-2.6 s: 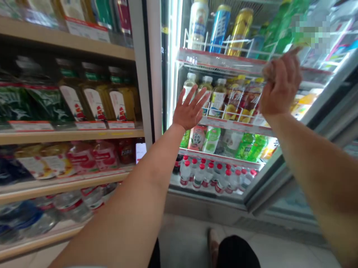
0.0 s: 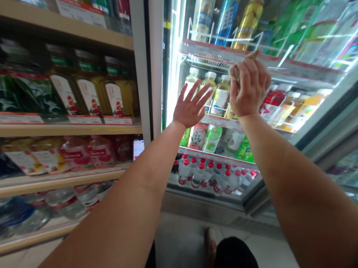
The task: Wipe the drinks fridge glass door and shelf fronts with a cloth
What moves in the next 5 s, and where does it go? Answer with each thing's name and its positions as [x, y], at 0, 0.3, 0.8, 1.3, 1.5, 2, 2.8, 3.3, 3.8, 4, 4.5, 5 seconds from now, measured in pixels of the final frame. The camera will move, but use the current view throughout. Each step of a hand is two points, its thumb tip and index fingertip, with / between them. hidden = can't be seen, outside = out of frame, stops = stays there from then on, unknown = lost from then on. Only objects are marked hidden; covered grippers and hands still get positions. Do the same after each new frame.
crumpled beige patterned cloth: [242, 67] [240, 70] [231, 75] [238, 72] [265, 66] [228, 78] [218, 94] [216, 105] [216, 105] [216, 106] [218, 103] [222, 93]
left hand: [202, 107]/[213, 91] [203, 107]/[213, 91] [202, 107]/[213, 90] [202, 107]/[213, 91] [202, 107]/[213, 91] [203, 107]/[213, 91] [207, 108]/[210, 90] [202, 106]/[214, 93] [203, 105]/[211, 98] [208, 105]/[218, 101] [213, 108]/[225, 97] [217, 105]/[227, 95]
right hand: [235, 82]/[236, 63] [232, 83]/[232, 67] [224, 91]/[220, 76] [234, 84]/[233, 68] [259, 75]/[266, 60] [225, 94]/[220, 80] [217, 107]/[211, 92] [234, 117]/[242, 94] [241, 116]/[250, 96] stops

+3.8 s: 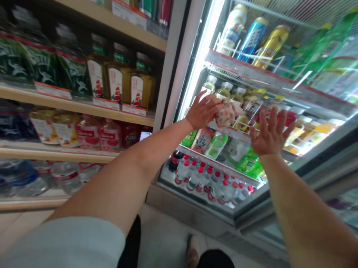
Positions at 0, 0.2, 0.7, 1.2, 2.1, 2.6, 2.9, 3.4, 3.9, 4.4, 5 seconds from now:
crumpled beige patterned cloth: [228, 114] [228, 114] [231, 112] [236, 103] [237, 106] [234, 81] [238, 95] [227, 75] [235, 88] [236, 87] [241, 93]
left hand: [215, 112]/[224, 107] [220, 112]/[231, 110] [225, 116]/[238, 108] [229, 113]/[241, 106] [228, 116]/[240, 113] [226, 94]/[242, 86] [225, 110]/[241, 103] [222, 98]/[235, 81] [222, 99]/[237, 87] [223, 99]/[233, 91] [224, 105]/[239, 97]

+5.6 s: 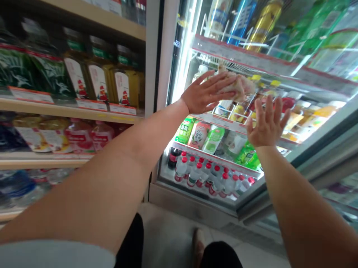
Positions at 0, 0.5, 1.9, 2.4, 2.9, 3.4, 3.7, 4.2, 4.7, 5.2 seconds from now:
crumpled beige patterned cloth: [236, 86] [224, 62] [225, 66] [229, 82] [225, 78] [218, 62] [227, 81] [224, 74] [232, 91] [221, 71]
left hand: [217, 101]/[234, 89] [215, 94]/[228, 74] [212, 90]/[224, 74] [214, 96]/[227, 86] [213, 92]/[223, 79] [210, 87]/[220, 70] [213, 95]/[223, 86] [212, 94]/[222, 80] [214, 100]/[228, 89] [211, 91]/[221, 77]

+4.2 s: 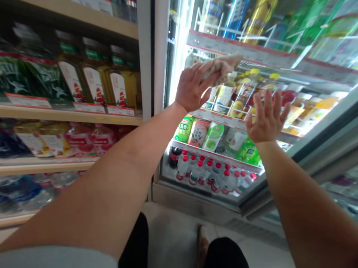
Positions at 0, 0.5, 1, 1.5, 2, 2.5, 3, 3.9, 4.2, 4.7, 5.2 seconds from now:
crumpled beige patterned cloth: [220, 69] [229, 86] [218, 66] [222, 68] [227, 84] [218, 67] [221, 77] [223, 80] stops
left hand: [210, 90]/[219, 75] [212, 97]/[226, 85] [208, 88]/[218, 72] [211, 94]/[220, 78] [210, 97]/[222, 84] [208, 92]/[220, 76] [209, 93]/[220, 80] [210, 95]/[222, 85] stops

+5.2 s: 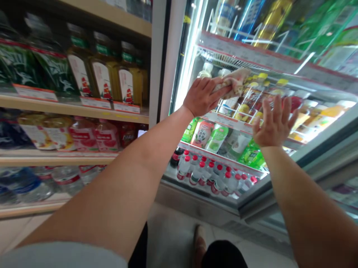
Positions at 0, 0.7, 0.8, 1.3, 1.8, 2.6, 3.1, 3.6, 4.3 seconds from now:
crumpled beige patterned cloth: [233, 83] [230, 96] [232, 64] [240, 94] [277, 98] [279, 101] [281, 110] [284, 113] [263, 126]
left hand: [219, 98]/[229, 88] [212, 107]/[229, 98] [217, 88]/[234, 72] [221, 100]/[238, 90] [252, 117]/[268, 100] [257, 107]/[270, 98] [259, 106]/[272, 101] [249, 113]/[261, 105] [266, 107]/[271, 111]
right hand: [255, 120]/[265, 100] [255, 119]/[265, 100] [255, 119]/[265, 100] [255, 119]/[263, 100] [250, 119]/[271, 101] [251, 119]/[281, 101] [260, 118]/[272, 104] [275, 118]/[291, 104] [277, 122]/[295, 103]

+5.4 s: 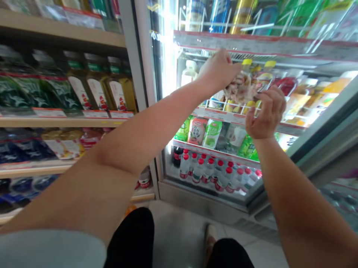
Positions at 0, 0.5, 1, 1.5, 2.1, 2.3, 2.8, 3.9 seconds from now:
crumpled beige patterned cloth: [241, 87] [258, 104] [251, 97] [249, 99] [232, 88] [218, 101] [253, 65] [237, 77]
left hand: [240, 68]/[239, 71] [257, 97]/[263, 94] [208, 97]/[214, 78] [201, 102]/[204, 80] stops
right hand: [251, 110]/[257, 94] [250, 110]/[270, 85] [249, 109]/[258, 88] [248, 109]/[246, 92] [229, 101]/[225, 90] [217, 109]/[210, 101] [243, 83]/[245, 63] [232, 96]/[232, 76]

